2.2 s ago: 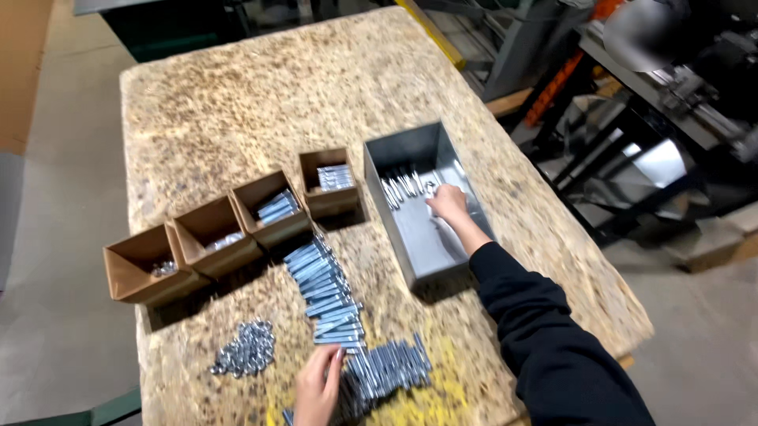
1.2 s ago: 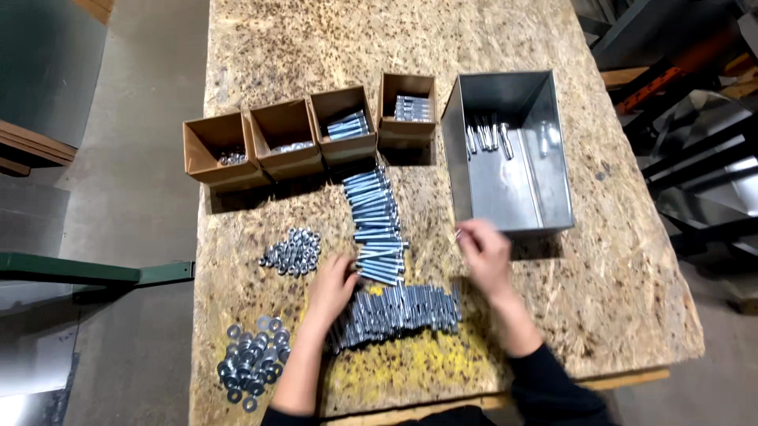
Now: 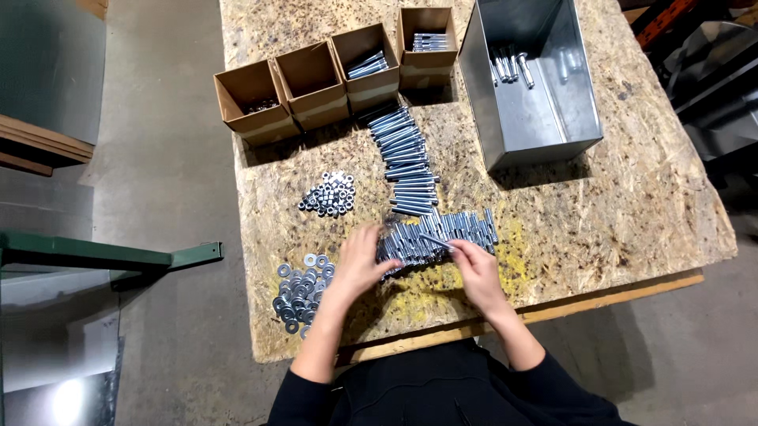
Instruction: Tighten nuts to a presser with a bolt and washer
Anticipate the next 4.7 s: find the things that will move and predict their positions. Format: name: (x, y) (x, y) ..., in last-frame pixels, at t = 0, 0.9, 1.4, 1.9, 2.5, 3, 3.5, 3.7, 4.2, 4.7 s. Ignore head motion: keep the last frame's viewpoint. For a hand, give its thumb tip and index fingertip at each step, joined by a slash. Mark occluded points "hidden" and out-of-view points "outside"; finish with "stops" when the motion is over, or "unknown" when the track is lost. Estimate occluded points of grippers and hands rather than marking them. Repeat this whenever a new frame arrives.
long steel bolt: (436, 241) (478, 247) (434, 241) (390, 248) (378, 245) (375, 246) (366, 246) (370, 244) (386, 242) (389, 244)
metal presser sleeve: hidden hidden (378, 248) (354, 253) (381, 245) (376, 247) (367, 246) (374, 244) (389, 243) (391, 245)
flat steel washer: hidden hidden hidden hidden hidden hidden (346, 241) (354, 239) (377, 238) (379, 240)
left hand: (407, 265)/(387, 227) (438, 256)/(429, 209) (378, 248)/(380, 232) (361, 254)/(362, 249) (325, 251)/(317, 234) (313, 259)/(304, 259) (343, 246)/(342, 242) (350, 249)/(349, 240) (344, 220)/(334, 212) (348, 229)/(342, 226)
right hand: (448, 256)/(441, 251) (493, 260)/(484, 256) (448, 253)/(440, 247) (411, 252)/(401, 248) (395, 253)/(387, 249) (395, 252)/(381, 243) (385, 252)/(372, 244) (390, 251)/(377, 241) (406, 250)/(395, 242) (409, 254)/(397, 244)

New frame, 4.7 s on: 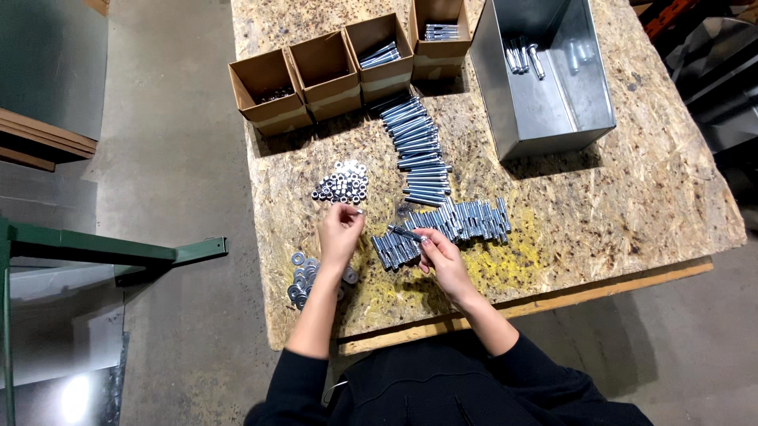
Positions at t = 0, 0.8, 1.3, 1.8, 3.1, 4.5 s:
long steel bolt: (406, 233) (410, 247) (410, 255) (407, 254) (432, 267) (563, 224)
metal presser sleeve: (409, 234) (410, 247) (410, 255) (407, 254) (432, 267) (554, 225)
flat steel washer: (397, 230) (394, 245) hidden hidden (413, 263) (541, 225)
small hex nut: (354, 212) (390, 243) (391, 251) (389, 251) (409, 264) (537, 226)
left hand: (363, 220)/(357, 216) (395, 241)/(388, 253) (396, 252)/(398, 241) (391, 253)/(391, 243) (412, 266)/(414, 256) (543, 221)/(531, 236)
right hand: (426, 243)/(414, 233) (428, 254)/(414, 246) (429, 259)/(416, 249) (428, 259)/(415, 250) (458, 271)/(443, 258) (585, 223)/(564, 219)

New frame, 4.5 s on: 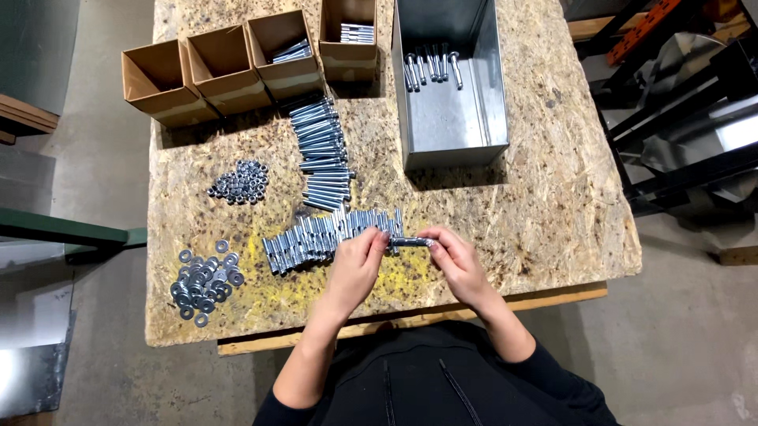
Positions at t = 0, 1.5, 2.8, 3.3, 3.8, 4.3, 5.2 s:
long steel bolt: (410, 241) (424, 140) (461, 64) (464, 78) stops
metal presser sleeve: (410, 241) (419, 152) hidden (464, 79) stops
small hex nut: (386, 241) (415, 128) hidden hidden hidden hidden hidden
long steel bolt: hidden hidden hidden hidden (344, 150) (365, 189) (393, 215)
left hand: (388, 237)/(384, 251) (416, 126)/(407, 134) (304, 145)/(300, 134) (307, 141)/(303, 137) (325, 161)/(327, 160) (353, 215)/(339, 192) (322, 234)/(329, 202)
right hand: (432, 242)/(416, 236) (437, 141)/(426, 139) (458, 72)/(462, 79) (417, 69)/(419, 65) (367, 159)/(354, 125) (383, 190)/(376, 187) (412, 217)/(401, 218)

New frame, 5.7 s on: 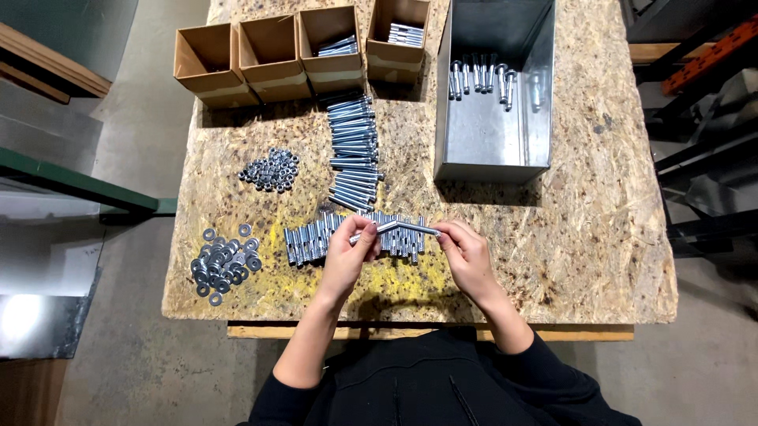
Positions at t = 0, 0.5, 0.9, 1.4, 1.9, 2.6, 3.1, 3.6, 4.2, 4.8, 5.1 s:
long steel bolt: (418, 228) (399, 239) (389, 241) (387, 240) (375, 217) (379, 216) (375, 209) (387, 220) (399, 224) (403, 226) (409, 228)
metal presser sleeve: (374, 232) (386, 240) (390, 240) (388, 240) (379, 218) (382, 216) (377, 209) (389, 220) (400, 224) (404, 226) (410, 228)
flat steel washer: hidden hidden hidden hidden (357, 213) (368, 213) (365, 208) (372, 220) (383, 223) (388, 224) (393, 225)
small hex nut: hidden hidden hidden hidden hidden hidden (298, 169) (366, 219) (379, 222) (382, 223) (387, 223)
left hand: (374, 226)/(378, 228) (395, 237)/(394, 235) (250, 231)/(237, 225) (258, 228)/(246, 223) (352, 220)/(356, 212) (283, 185)/(275, 170) (307, 175)/(301, 173) (371, 223)/(367, 216) (379, 225)/(382, 221) (385, 228)/(387, 221) (392, 226)/(391, 229)
right hand: (440, 231)/(429, 230) (408, 242)/(397, 231) (409, 239)/(398, 239) (407, 240)/(396, 238) (397, 222)/(386, 222) (397, 218)/(387, 219) (392, 213)/(383, 212) (407, 222)/(399, 219) (417, 230)/(408, 225) (422, 230)/(411, 228) (430, 232)/(419, 228)

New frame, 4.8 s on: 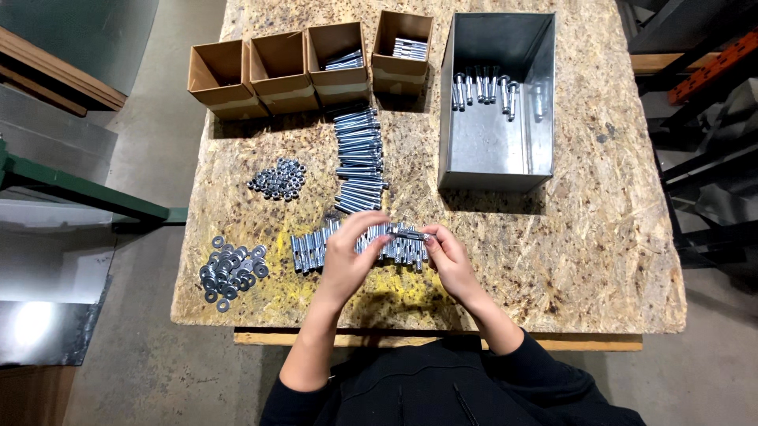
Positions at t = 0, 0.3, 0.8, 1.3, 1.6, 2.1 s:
long steel bolt: (409, 233) (415, 234) (431, 233) (470, 122) (454, 120) hidden
metal presser sleeve: (410, 233) (416, 234) (431, 233) (471, 125) (454, 122) hidden
flat steel washer: (394, 231) (399, 232) (426, 223) (470, 113) hidden hidden
small hex nut: (388, 230) (393, 230) (425, 219) (469, 111) hidden hidden
left hand: (391, 234)/(393, 228) (398, 233)/(397, 236) (426, 218)/(415, 224) (402, 193)/(402, 194) (372, 197)/(373, 199) (336, 187)/(338, 186)
right hand: (428, 237)/(416, 235) (435, 239)/(425, 235) (441, 242)/(433, 240) (467, 134)/(474, 139) (456, 131)/(459, 133) (457, 124)/(459, 117)

